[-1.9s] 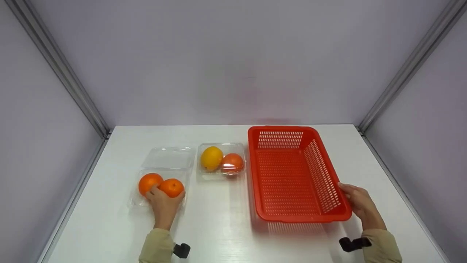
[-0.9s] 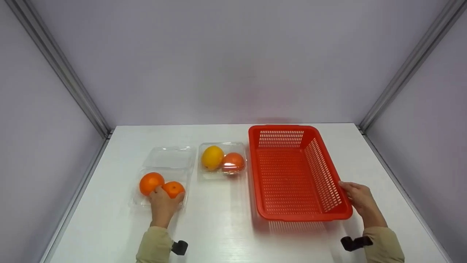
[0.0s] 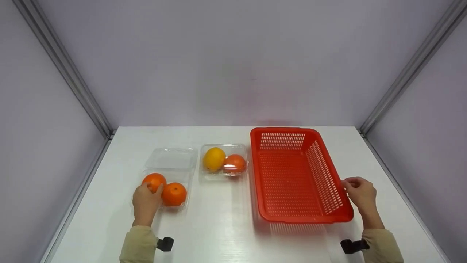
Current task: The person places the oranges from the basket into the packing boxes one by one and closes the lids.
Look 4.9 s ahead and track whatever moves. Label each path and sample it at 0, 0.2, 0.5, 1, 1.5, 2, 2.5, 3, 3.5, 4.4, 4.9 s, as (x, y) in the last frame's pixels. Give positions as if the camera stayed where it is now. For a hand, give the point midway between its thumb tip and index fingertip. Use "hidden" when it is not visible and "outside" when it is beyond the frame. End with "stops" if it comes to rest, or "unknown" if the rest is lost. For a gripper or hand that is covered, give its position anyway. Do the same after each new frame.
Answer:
left hand: (159, 185) (153, 183) (147, 180) (140, 179) (137, 185) (140, 187) (141, 191) (141, 176) (143, 173) (150, 168) (148, 167)
right hand: (343, 181) (336, 178) (318, 179) (288, 183) (259, 191) (233, 201) (210, 210) (196, 208) (189, 210) stops

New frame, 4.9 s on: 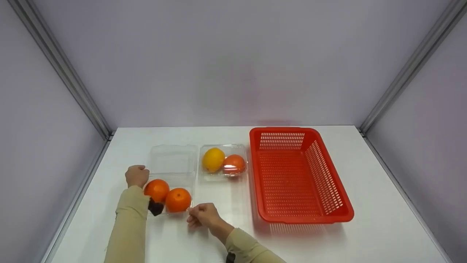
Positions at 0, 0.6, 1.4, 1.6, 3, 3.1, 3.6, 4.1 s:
left hand: (147, 168) (147, 166) (144, 165) (144, 166) (142, 170) (142, 172) (141, 178) (142, 186)

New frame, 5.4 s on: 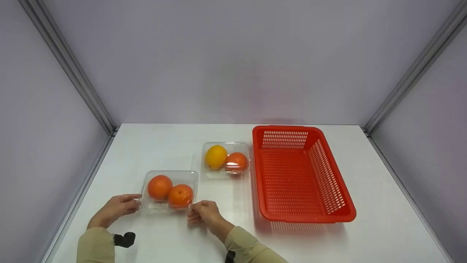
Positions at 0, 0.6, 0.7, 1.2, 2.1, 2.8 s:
orange with green stem dot: (180, 196) (185, 199) (186, 200) (196, 201) (225, 200) (237, 201)
clear plastic clamshell box: (169, 191) (173, 194) (175, 195) (184, 196) (214, 195) (226, 197)
left hand: (142, 199) (148, 205) (150, 206) (160, 208) (189, 207) (200, 207)
right hand: (191, 206) (197, 209) (198, 211) (208, 212) (237, 211) (246, 212)

